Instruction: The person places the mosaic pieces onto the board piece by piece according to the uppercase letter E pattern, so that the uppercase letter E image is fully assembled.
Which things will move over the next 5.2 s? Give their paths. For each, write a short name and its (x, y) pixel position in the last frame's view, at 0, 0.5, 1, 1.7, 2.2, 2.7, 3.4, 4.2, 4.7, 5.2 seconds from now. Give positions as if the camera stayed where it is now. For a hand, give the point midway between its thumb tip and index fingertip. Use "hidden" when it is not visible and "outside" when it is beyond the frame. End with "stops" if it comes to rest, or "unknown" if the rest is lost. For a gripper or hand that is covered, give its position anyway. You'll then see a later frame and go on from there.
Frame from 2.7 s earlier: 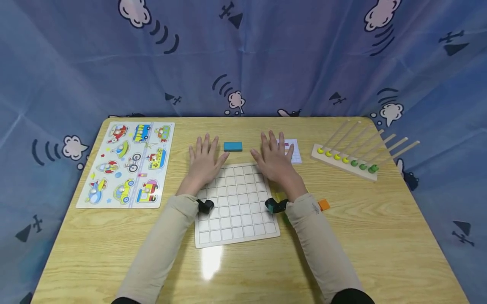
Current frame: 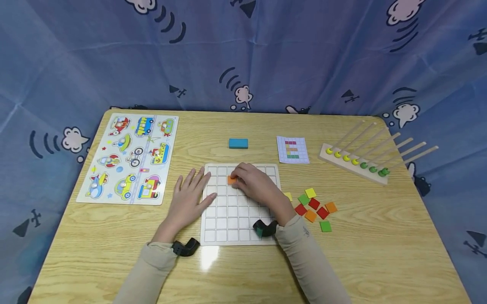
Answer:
yellow square tile: (310, 193) (310, 193) (310, 193) (310, 190) (274, 181) (246, 180) (241, 180) stops
right hand: (241, 180) (297, 183) (316, 195) (318, 191) (283, 181) (256, 180) (251, 181) (288, 185) (296, 196) (297, 195)

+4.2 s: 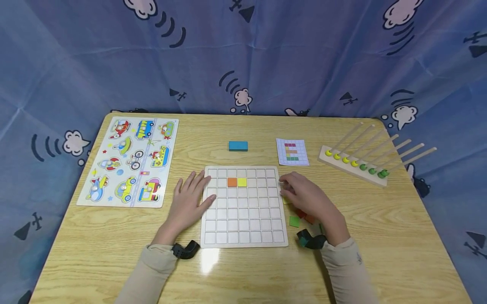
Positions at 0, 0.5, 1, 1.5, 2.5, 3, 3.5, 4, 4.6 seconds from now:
yellow square tile: (285, 200) (285, 200) (290, 196) (268, 186) (252, 182) stops
right hand: (287, 187) (296, 198) (297, 196) (277, 186) (261, 183) (263, 183) (305, 194) (311, 200) (309, 196)

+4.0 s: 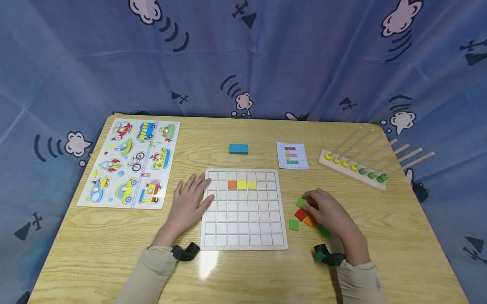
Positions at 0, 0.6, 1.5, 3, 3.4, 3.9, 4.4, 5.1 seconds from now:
green square tile: (301, 203) (301, 198) (282, 192) (231, 195) stops
right hand: (310, 203) (309, 199) (290, 195) (240, 196) (240, 196) (281, 194) (330, 210) (333, 206)

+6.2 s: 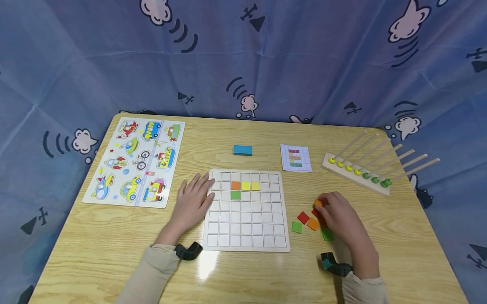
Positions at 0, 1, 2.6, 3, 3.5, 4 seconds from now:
orange square tile: (318, 203) (238, 206) stops
red square tile: (316, 213) (316, 213) (316, 213) (316, 213) (318, 209) (305, 203)
right hand: (325, 203) (244, 205) (293, 197) (327, 211) (325, 210) (312, 204)

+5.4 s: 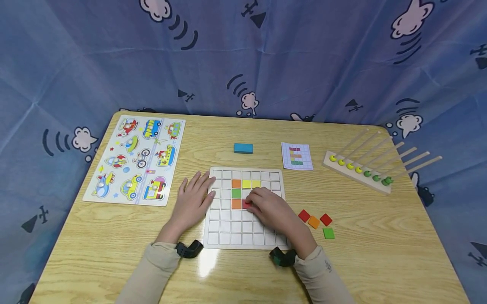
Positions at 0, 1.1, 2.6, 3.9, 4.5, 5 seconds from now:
red square tile: (304, 215) (304, 215) (260, 204) stops
right hand: (255, 206) (312, 215) (269, 206) (313, 203) (336, 219) (333, 219)

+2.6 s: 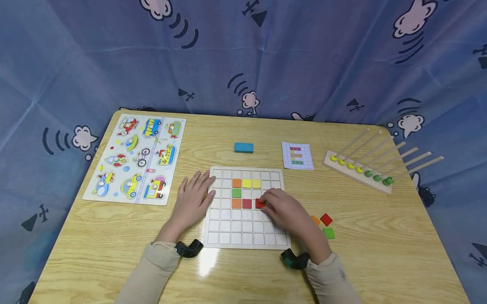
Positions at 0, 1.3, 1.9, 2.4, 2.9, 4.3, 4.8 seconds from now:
red square tile: (326, 220) (326, 220) (326, 220) (327, 219) (321, 211) (238, 212) (237, 212)
right hand: (269, 206) (313, 203) (336, 219) (334, 219) (330, 209) (246, 214) (245, 214)

